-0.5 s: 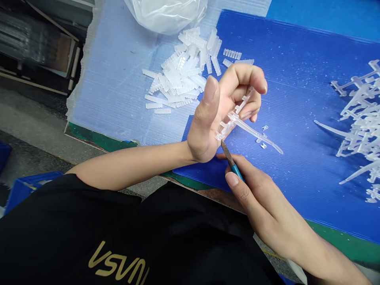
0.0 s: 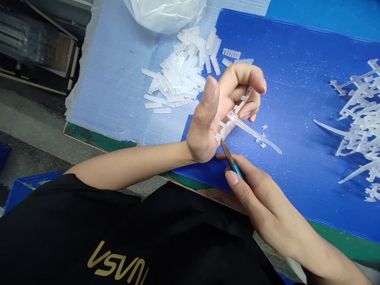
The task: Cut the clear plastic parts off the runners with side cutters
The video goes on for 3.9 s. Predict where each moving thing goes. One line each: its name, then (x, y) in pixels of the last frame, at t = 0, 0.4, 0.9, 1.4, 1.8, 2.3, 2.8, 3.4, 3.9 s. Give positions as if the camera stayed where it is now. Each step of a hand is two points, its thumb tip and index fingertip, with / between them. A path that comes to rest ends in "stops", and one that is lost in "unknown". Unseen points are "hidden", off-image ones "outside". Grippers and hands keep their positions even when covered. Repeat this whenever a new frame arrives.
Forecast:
teal-handled side cutters: (231, 161) (230, 157) (232, 155) (305, 138) (285, 141) (309, 144) (289, 150) (285, 150) (307, 147)
clear plastic runner: (235, 117) (234, 116) (229, 109) (244, 123) (248, 128) (248, 135) (246, 144) stops
small clear plastic clip: hidden hidden hidden (303, 95) (279, 105) (270, 110) (267, 125) (265, 125) (268, 119)
left hand: (209, 79)/(264, 95) (202, 67)/(260, 90) (170, 41)/(250, 78) (267, 101)/(258, 117) (273, 108)/(259, 127) (271, 113)/(241, 136) (266, 128)/(235, 147) (268, 127)/(235, 146) (266, 123)/(238, 144)
right hand: (223, 177)/(213, 161) (227, 166)/(214, 164) (233, 163)/(215, 163) (301, 148)/(269, 145) (279, 152)/(258, 152) (288, 158)/(300, 107) (277, 161)/(283, 114) (278, 156)/(282, 118) (285, 153)/(310, 107)

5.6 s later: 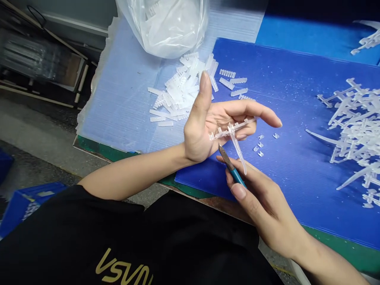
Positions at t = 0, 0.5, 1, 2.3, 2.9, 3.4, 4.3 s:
teal-handled side cutters: (233, 169) (231, 168) (232, 168) (233, 169) (279, 158) (320, 152) outside
clear plastic runner: (232, 131) (230, 136) (230, 138) (227, 124) (232, 118) (236, 118) (284, 124)
left hand: (196, 52)/(277, 124) (195, 56)/(283, 138) (198, 65)/(280, 142) (195, 64)/(264, 111) (202, 69)/(257, 94) (208, 68)/(259, 91) (253, 100)/(283, 95)
right hand: (228, 184)/(215, 162) (230, 181)/(216, 157) (232, 178)/(229, 191) (227, 180)/(224, 173) (243, 171)/(251, 165) (256, 164)/(281, 154) (326, 124)/(344, 123)

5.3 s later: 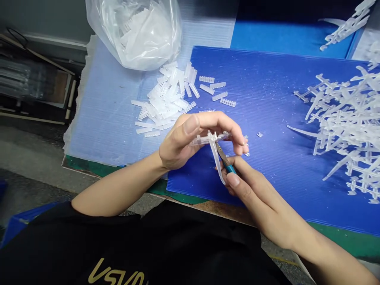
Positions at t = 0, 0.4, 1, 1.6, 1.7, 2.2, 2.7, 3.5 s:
teal-handled side cutters: (227, 165) (227, 165) (228, 167) (237, 158) (237, 158) (236, 159) (235, 162) (264, 147)
clear plastic runner: (212, 140) (216, 141) (217, 145) (218, 135) (219, 136) (218, 138) (219, 143) (218, 125)
left hand: (178, 112)/(245, 146) (176, 112)/(245, 148) (174, 104)/(242, 152) (214, 118)/(242, 135) (217, 123)/(243, 137) (209, 123)/(246, 140) (205, 131)/(247, 145) (219, 107)/(245, 119)
right hand: (226, 173)/(223, 182) (227, 176)/(214, 170) (228, 171)/(227, 191) (241, 160)/(236, 178) (240, 161)/(233, 180) (240, 163)/(233, 184) (238, 166)/(235, 189) (232, 163)/(243, 154)

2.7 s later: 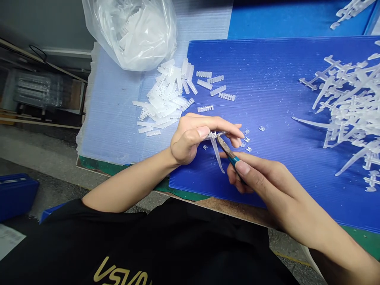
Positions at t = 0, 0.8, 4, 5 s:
teal-handled side cutters: (232, 157) (262, 139) (314, 255) (263, 230)
clear plastic runner: (213, 138) (212, 119) hidden hidden
small clear plastic clip: hidden hidden (247, 195) (253, 212)
left hand: (196, 125)/(244, 139) (209, 99)/(241, 112) (250, 196)/(244, 195) (250, 209)/(251, 213)
right hand: (234, 160)/(234, 185) (228, 158)/(241, 149) (284, 234)/(329, 223) (251, 220)/(268, 205)

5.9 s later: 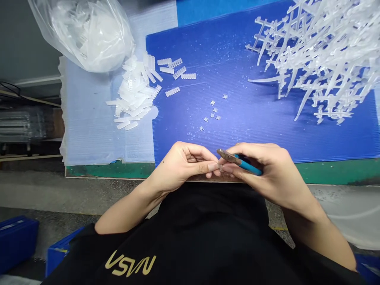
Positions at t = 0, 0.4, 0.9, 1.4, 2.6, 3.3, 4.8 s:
teal-handled side cutters: (240, 162) (244, 118) (222, 119) (218, 119) (226, 125) (232, 121) (222, 127)
small clear plastic clip: (219, 165) (205, 123) hidden hidden hidden hidden hidden
left hand: (221, 166)/(220, 167) (202, 125)/(207, 126) (199, 121)/(203, 120) (208, 126)/(209, 129) (203, 116)/(208, 124) (203, 122)/(208, 121) (195, 123)/(203, 107)
right hand: (221, 170)/(221, 170) (228, 126)/(228, 122) (224, 122)/(222, 118) (210, 122)/(208, 116) (209, 130)/(212, 125) (208, 130)/(218, 122) (222, 131)/(214, 103)

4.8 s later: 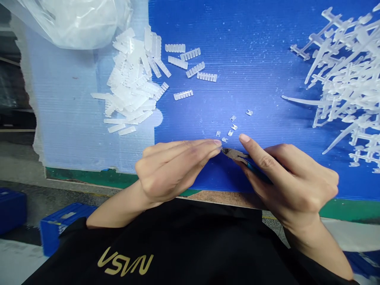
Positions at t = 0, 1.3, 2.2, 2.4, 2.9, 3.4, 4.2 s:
teal-handled side cutters: (247, 162) outside (210, 176) (210, 173) (213, 174) (221, 165) hidden
clear plastic runner: hidden outside (189, 134) (199, 135) (209, 145) (217, 129) (210, 127)
right hand: (243, 161)/(245, 135) outside (204, 190)/(205, 193) (206, 187)/(207, 191) (210, 190)/(210, 197) (216, 175)/(214, 180) unknown

